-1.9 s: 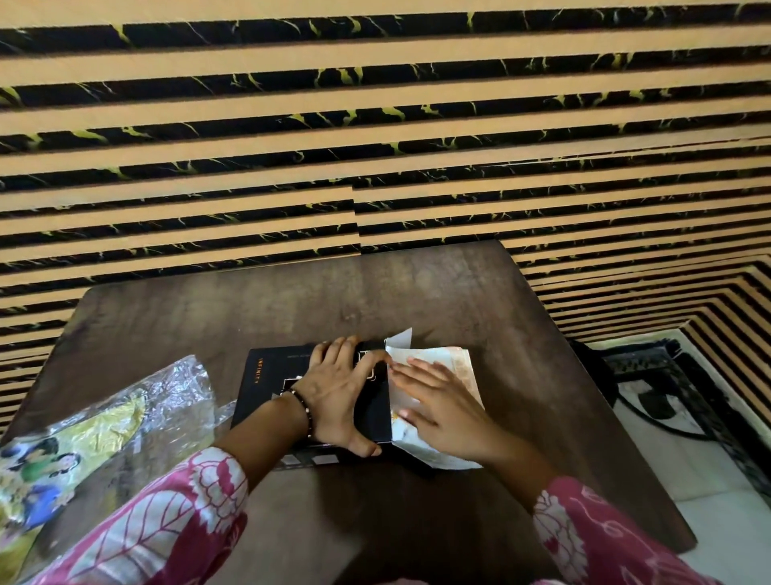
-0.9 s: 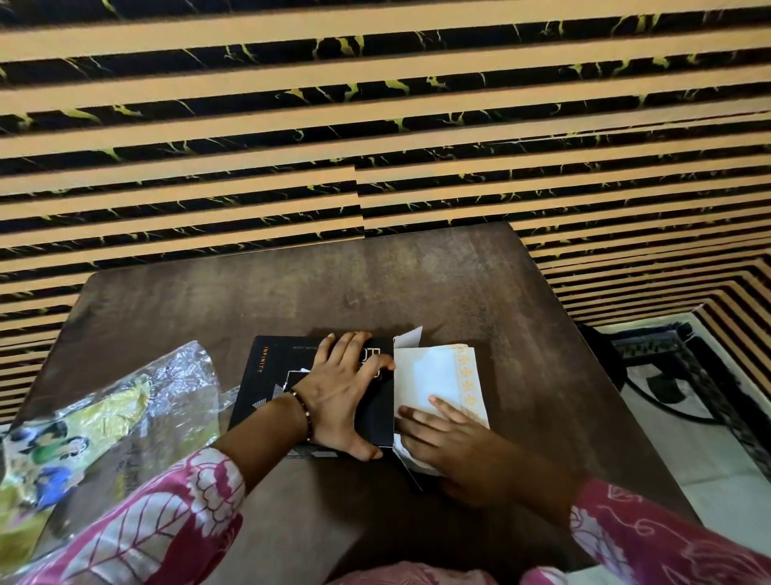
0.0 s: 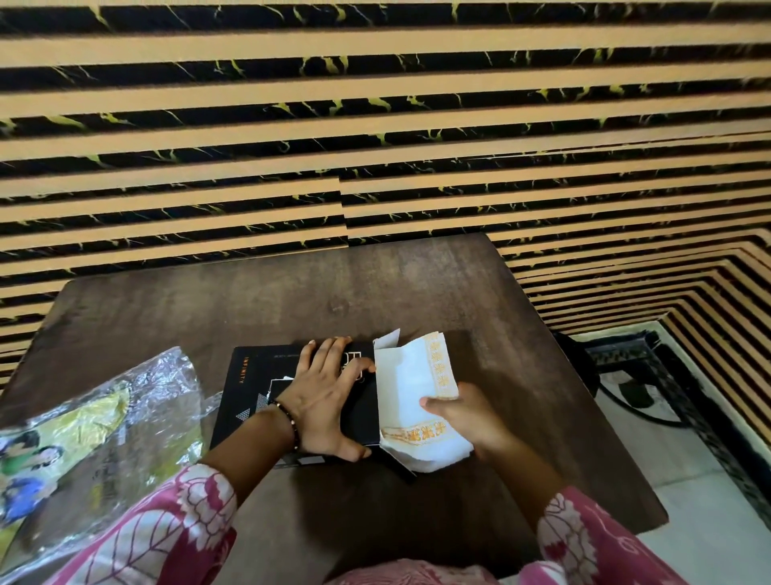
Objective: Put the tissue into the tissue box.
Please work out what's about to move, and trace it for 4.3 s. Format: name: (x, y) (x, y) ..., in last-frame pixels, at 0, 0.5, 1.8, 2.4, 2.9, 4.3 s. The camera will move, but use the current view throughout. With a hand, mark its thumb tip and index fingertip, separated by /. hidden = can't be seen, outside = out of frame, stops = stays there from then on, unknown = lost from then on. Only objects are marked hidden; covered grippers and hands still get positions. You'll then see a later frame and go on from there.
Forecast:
stack of white tissues with orange border: (418, 402) (419, 398) (404, 397) (443, 397) (470, 387) (531, 384)
black tissue box with orange triangles: (298, 403) (296, 402) (294, 403) (290, 396) (279, 404) (279, 404)
left hand: (367, 452)/(371, 363) (371, 451)/(369, 362) (368, 450)/(366, 361) (363, 454)/(369, 342) (448, 370)/(421, 296) (486, 393)/(478, 352)
right hand: (422, 401)/(421, 397) (425, 408)/(417, 403) (392, 401)/(383, 398) (460, 397)/(448, 385) (478, 370)/(457, 333) (556, 410)/(566, 363)

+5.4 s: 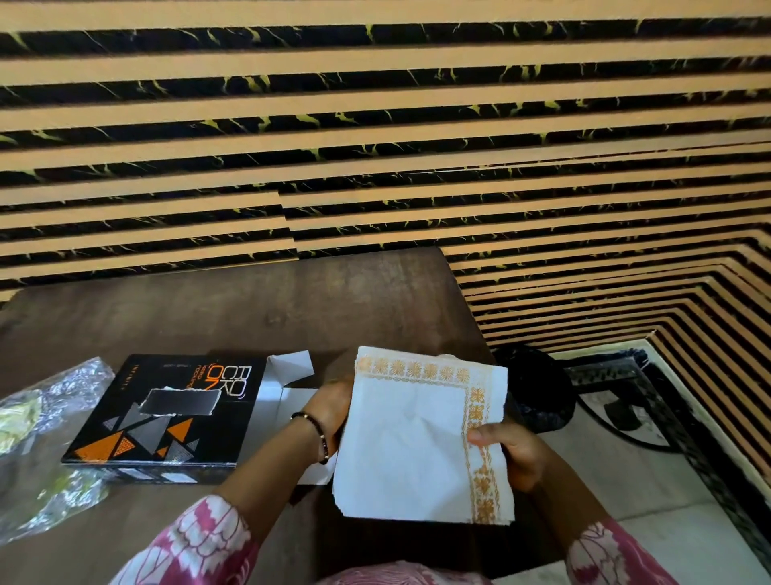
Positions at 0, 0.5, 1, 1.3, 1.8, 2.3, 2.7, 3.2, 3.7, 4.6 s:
stack of white tissues with orange border: (422, 437) (426, 402) (400, 391) (379, 400) (356, 407) (339, 412) (320, 415) (328, 420) (319, 407) (313, 429)
left hand: (373, 368)/(391, 380) (388, 395)/(395, 365) (367, 384)/(371, 343) (351, 383)/(348, 351) (250, 420)/(251, 349) (218, 491)/(253, 362) (227, 476)/(258, 379) (229, 473)/(263, 382) stops
right hand: (472, 456)/(438, 426) (507, 363)/(452, 375) (479, 352)/(413, 363) (405, 421)/(387, 399) unknown

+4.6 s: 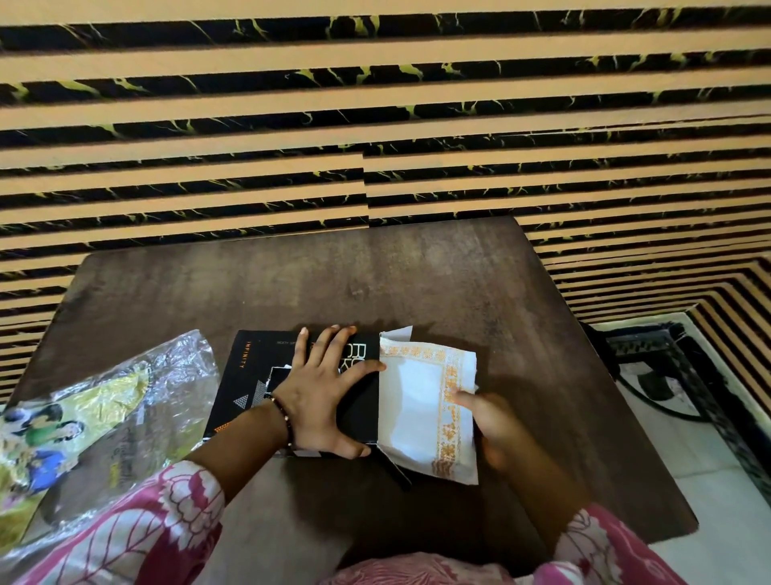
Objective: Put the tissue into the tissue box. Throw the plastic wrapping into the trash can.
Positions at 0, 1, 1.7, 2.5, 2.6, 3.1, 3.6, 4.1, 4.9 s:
stack of white tissues with orange border: (426, 406) (413, 397) (390, 404) hidden hidden hidden hidden hidden hidden
left hand: (366, 450)/(381, 356) (369, 447)/(382, 354) (366, 448)/(383, 356) (376, 445)/(376, 339) (382, 441)/(373, 337) (393, 351)/(387, 324) (408, 405)/(397, 360) (398, 390)/(388, 354) (348, 394)/(339, 343)
right hand: (450, 397)/(443, 400) (418, 364)/(407, 374) (373, 377)/(361, 378) (381, 384)/(366, 378) (405, 387)/(392, 380) (402, 423)/(424, 398) (413, 405)/(426, 386) (393, 396)/(402, 360) (384, 393)/(383, 353)

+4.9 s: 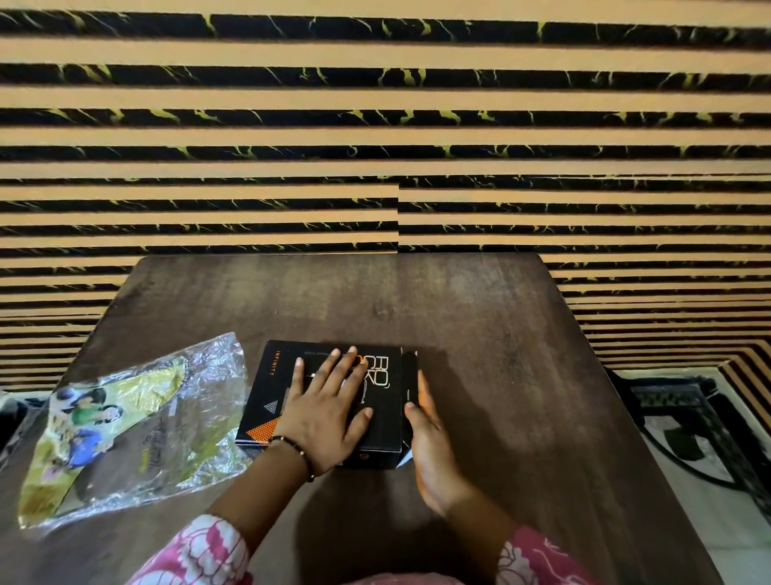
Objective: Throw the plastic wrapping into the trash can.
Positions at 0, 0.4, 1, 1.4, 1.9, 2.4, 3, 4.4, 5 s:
black tissue box with orange triangles: (324, 403) (322, 403) (342, 378) (362, 290) (363, 260) stops
clear plastic wrapping with yellow print: (140, 428) (140, 428) (140, 428) (140, 428) (140, 428) (140, 428) (140, 428) (313, 416) (577, 527)
left hand: (369, 405)/(364, 356) (370, 404)/(365, 353) (290, 379)/(286, 357) (325, 282)/(316, 278) (337, 267)/(323, 245) (326, 295)/(294, 270) (168, 468)/(141, 445) (218, 494)/(226, 465) outside
right hand: (402, 409)/(404, 370) (387, 408)/(399, 375) (395, 382)/(411, 356) (410, 286)/(413, 270) (407, 256)/(409, 246) (431, 276)/(426, 271) (301, 457)/(285, 448) (225, 542)/(207, 507) outside/(640, 562)

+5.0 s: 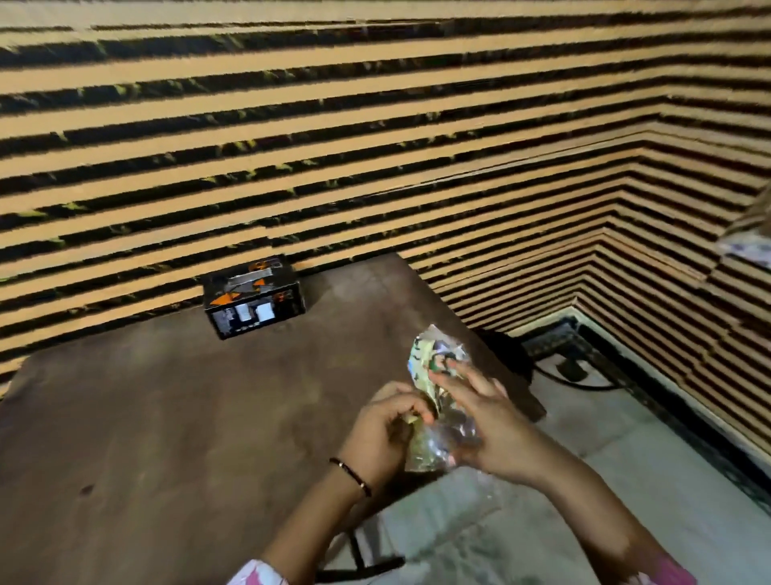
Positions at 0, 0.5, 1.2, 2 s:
clear plastic wrapping with yellow print: (438, 404) (528, 426) (556, 350) (530, 356)
left hand: (409, 426)/(437, 421) (581, 405)/(582, 380) (587, 309)/(590, 301) (529, 350)/(512, 344)
right hand: (442, 451)/(425, 368) (588, 424)/(586, 404) (595, 316)/(579, 290) (551, 321)/(537, 314)

